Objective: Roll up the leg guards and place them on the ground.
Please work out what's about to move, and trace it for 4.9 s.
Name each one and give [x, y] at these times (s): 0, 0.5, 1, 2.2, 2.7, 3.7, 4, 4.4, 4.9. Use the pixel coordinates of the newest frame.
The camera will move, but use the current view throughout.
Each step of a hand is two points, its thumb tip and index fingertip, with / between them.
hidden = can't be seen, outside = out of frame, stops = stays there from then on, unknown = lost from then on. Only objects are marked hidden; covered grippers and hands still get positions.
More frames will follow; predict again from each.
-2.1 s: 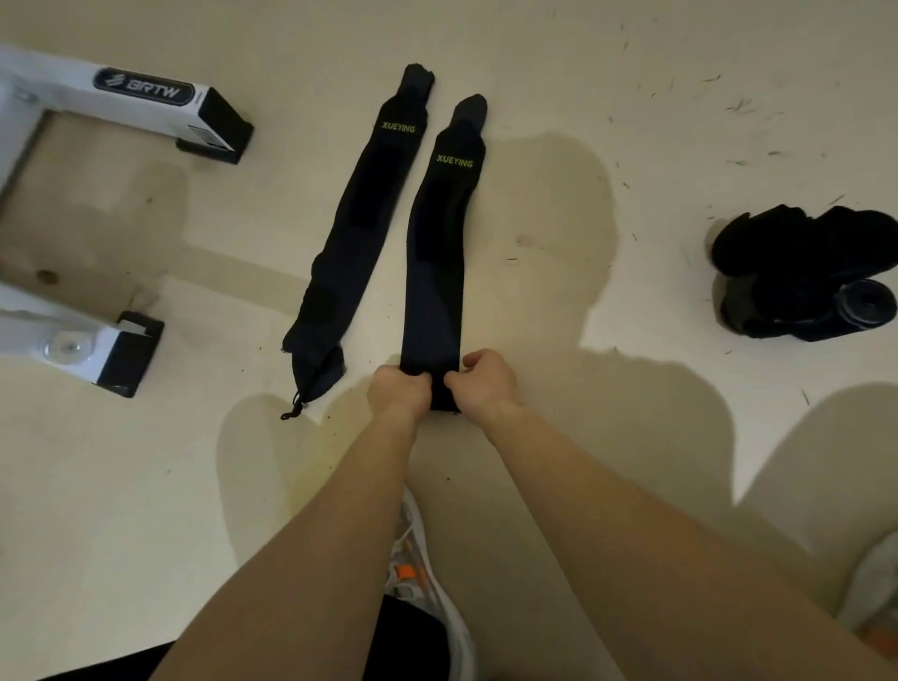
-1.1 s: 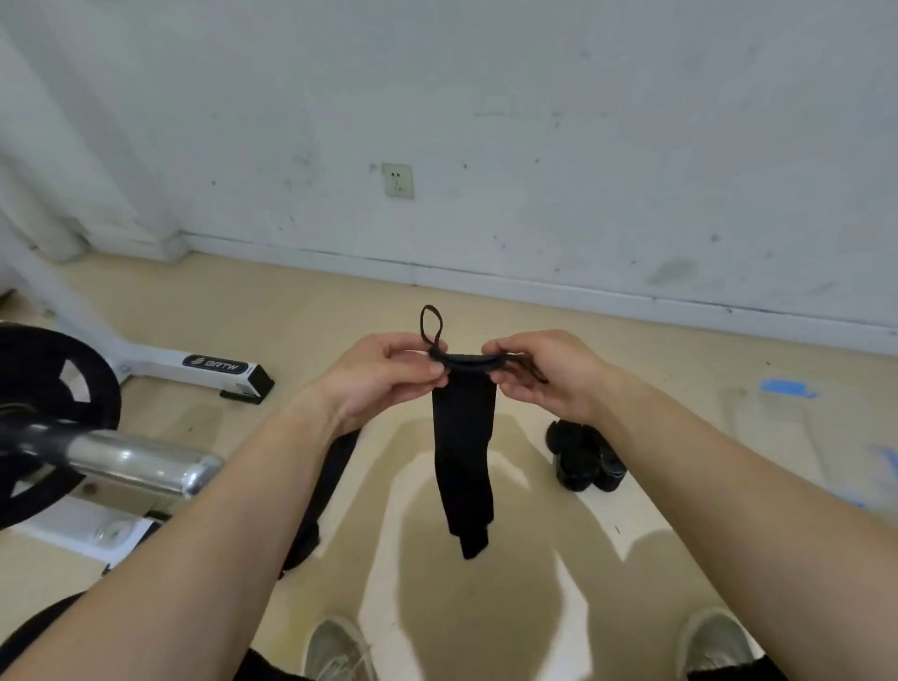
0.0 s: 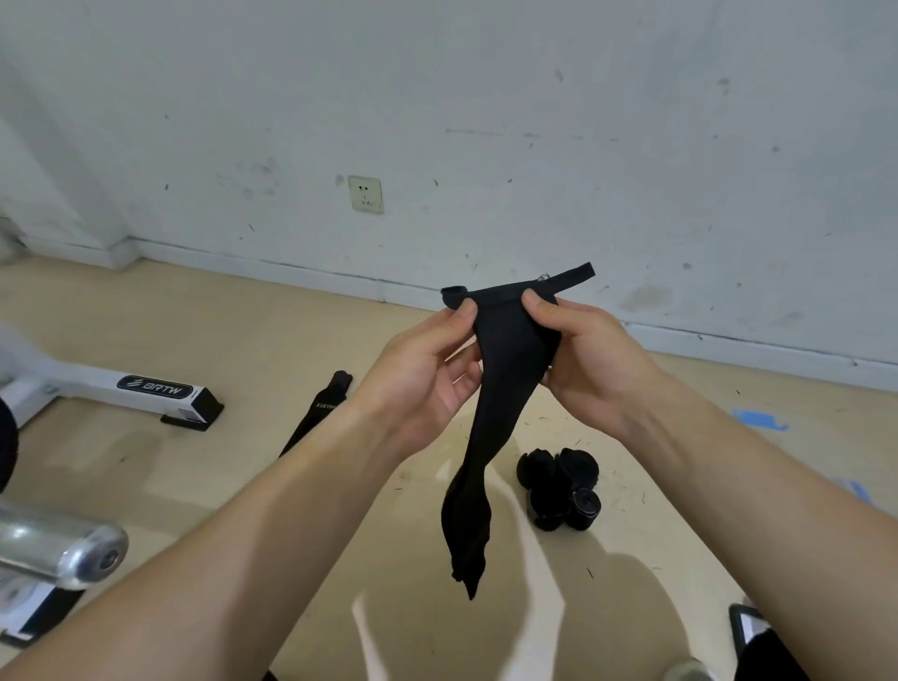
black leg guard wrap: [498, 407] [499, 408] [496, 424] [487, 449] [472, 429] [474, 437] [465, 448] [485, 455] [467, 437]
left hand: [478, 304]/[494, 306] [467, 321]/[469, 310] [474, 329]/[473, 318] [485, 348]/[484, 332] [477, 348]/[479, 336] [471, 355]/[474, 357] [469, 348]/[469, 345] [472, 360]/[468, 350] [473, 378]/[473, 349]
right hand: [520, 298]/[496, 300] [516, 309]/[510, 313] [497, 326]/[499, 324] [492, 330]/[505, 334] [494, 346]/[505, 340] [487, 369]/[504, 341] [489, 360]/[485, 350] [489, 369]/[488, 347] [486, 369]/[487, 354]

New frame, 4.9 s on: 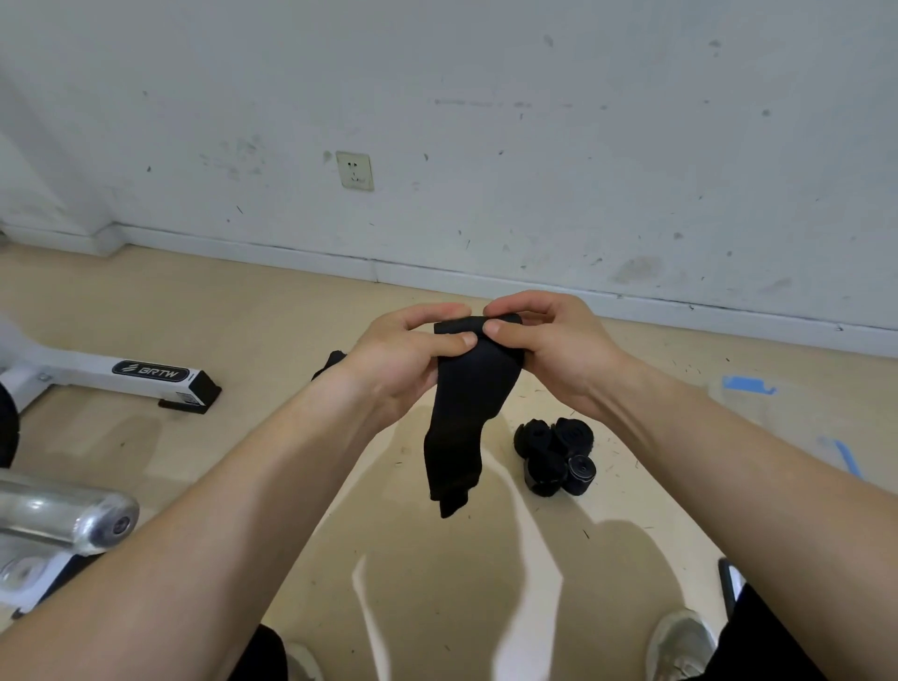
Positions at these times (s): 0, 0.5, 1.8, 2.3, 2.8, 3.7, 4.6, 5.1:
black leg guard wrap: [466, 399] [470, 423] [489, 383] [472, 408] [487, 382] [471, 380] [473, 391] [478, 401]
left hand: [470, 341]/[470, 313] [471, 326]/[484, 325] [475, 332]/[466, 311] [476, 310]/[482, 321] [470, 324]/[463, 298] [460, 312]/[453, 296] [468, 297]/[469, 316] [453, 318]/[435, 299]
right hand: [483, 332]/[484, 317] [481, 334]/[486, 311] [490, 304]/[483, 308] [488, 326]/[485, 306] [486, 304]/[478, 307] [492, 296]/[473, 304] [489, 317]/[490, 294] [470, 338]/[465, 334]

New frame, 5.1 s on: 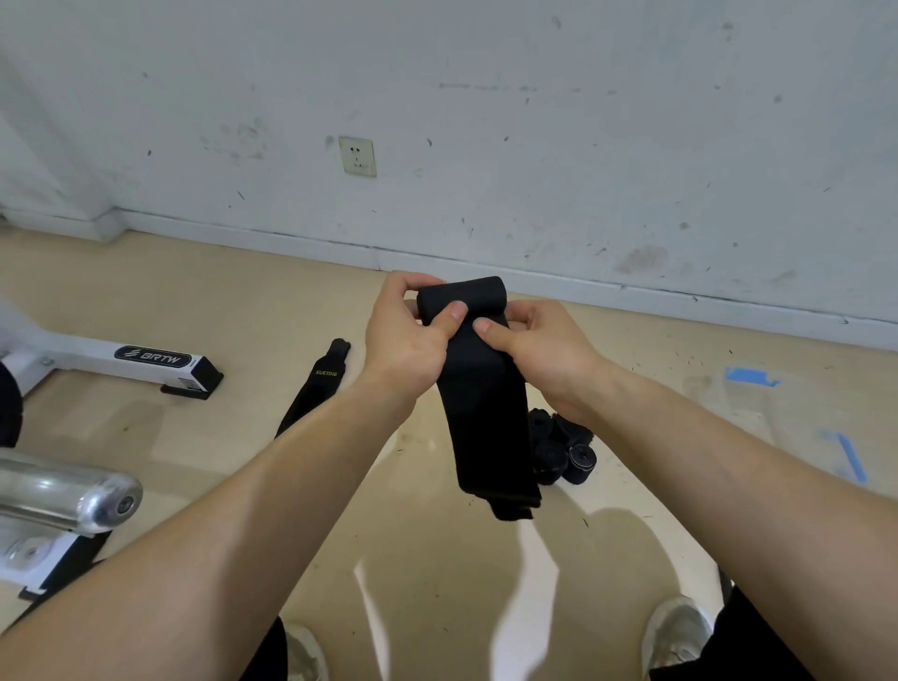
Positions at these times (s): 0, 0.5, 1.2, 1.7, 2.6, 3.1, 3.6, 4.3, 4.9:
left hand: [457, 303]/[439, 283] [477, 321]/[458, 293] [468, 307]/[467, 308] [473, 322]/[453, 294] [480, 323]/[463, 296] [488, 326]/[481, 316] [479, 306]/[471, 302] [485, 333]/[473, 293] [484, 313]/[483, 323]
right hand: [474, 323]/[469, 319] [496, 288]/[486, 314] [484, 313]/[476, 305] [486, 302]/[480, 295] [487, 290]/[479, 298] [491, 310]/[494, 296] [485, 318]/[484, 294] [490, 300]/[490, 292] [484, 323]/[490, 294]

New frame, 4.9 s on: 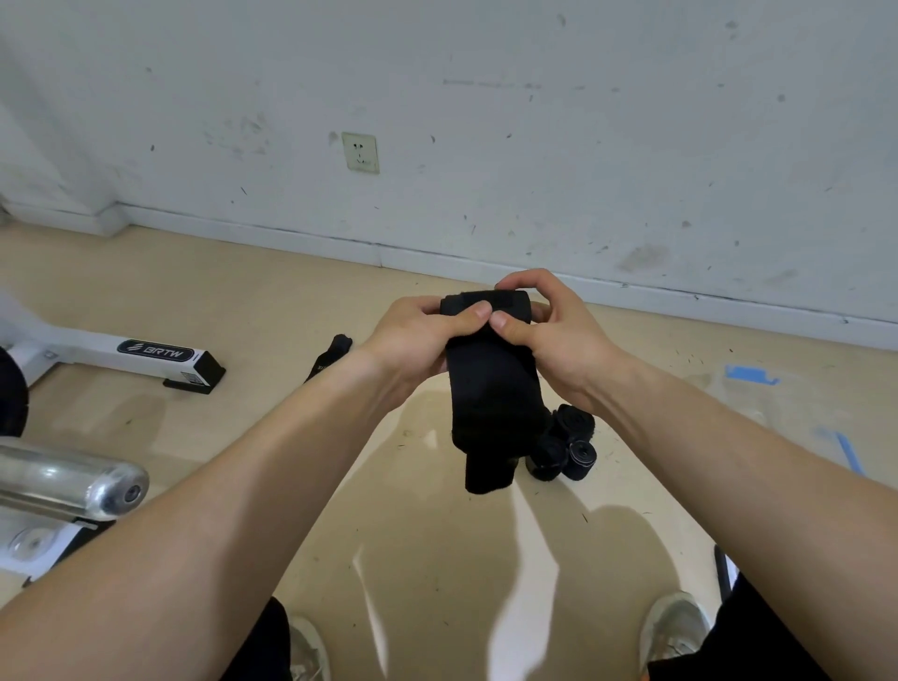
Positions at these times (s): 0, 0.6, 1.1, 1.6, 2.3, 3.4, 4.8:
black leg guard wrap: [494, 372] [479, 357] [490, 364] [483, 359] [459, 321] [455, 317] [486, 365]
left hand: [487, 307]/[486, 317] [477, 317]/[461, 284] [485, 338]/[477, 307] [480, 304]/[485, 318] [432, 270]/[435, 287] [442, 260]/[419, 259] [496, 285]/[471, 286]
right hand: [488, 318]/[494, 288] [486, 292]/[478, 286] [490, 318]/[493, 292] [483, 326]/[487, 293] [469, 320]/[472, 325] [475, 368]/[467, 360] [499, 276]/[480, 301]

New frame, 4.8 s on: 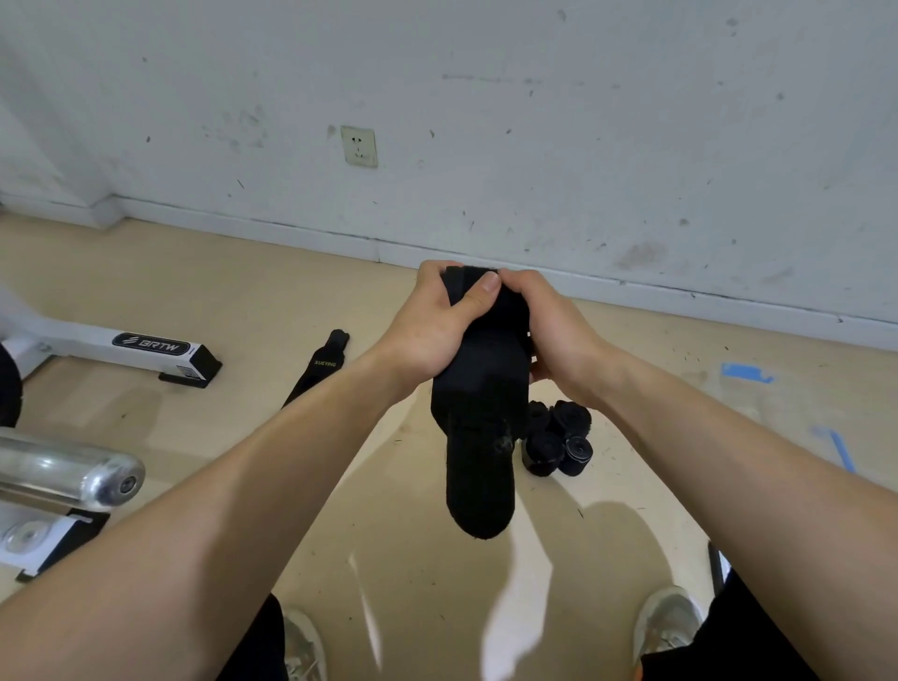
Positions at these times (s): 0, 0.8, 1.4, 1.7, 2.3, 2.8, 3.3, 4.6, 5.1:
black leg guard wrap: [484, 358] [473, 344] [477, 333] [481, 327] [475, 318] [472, 319] [447, 310] [482, 330] [492, 340]
left hand: [495, 278]/[470, 279] [475, 294]/[468, 288] [479, 319]/[473, 306] [486, 304]/[494, 311] [472, 290]/[464, 283] [466, 282]/[478, 304] [440, 282]/[443, 299] [477, 299]/[474, 304] [486, 276]/[475, 310]
right hand: [498, 269]/[478, 294] [477, 308]/[481, 278] [486, 288]/[488, 295] [482, 293]/[492, 282] [490, 279]/[476, 288] [482, 313]/[482, 285] [501, 302]/[490, 275] [496, 296]/[495, 291] [493, 297]/[505, 294]

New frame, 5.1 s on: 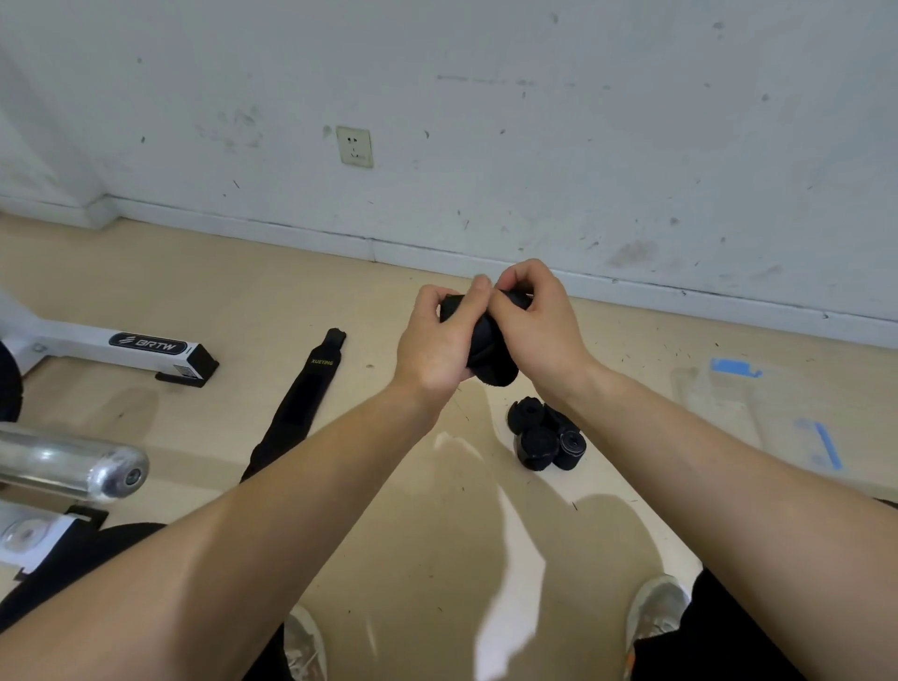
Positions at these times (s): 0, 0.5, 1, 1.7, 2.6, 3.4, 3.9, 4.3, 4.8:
black leg guard wrap: [487, 334] [470, 317] [457, 323] [478, 344] [489, 411] stops
left hand: [481, 272]/[470, 306] [448, 286]/[451, 299] [437, 290]/[458, 317] [454, 310]/[477, 341] [475, 392]/[490, 421] [470, 420]/[473, 413] [434, 436]/[429, 434] [341, 463]/[337, 460] [252, 497]/[229, 484]
right hand: [487, 293]/[499, 290] [514, 298]/[500, 276] [476, 345]/[472, 344] [471, 364]/[453, 313] [486, 417]/[496, 400] [477, 428]/[496, 404] [468, 435]/[488, 404] [383, 467]/[401, 446] [327, 503]/[332, 500]

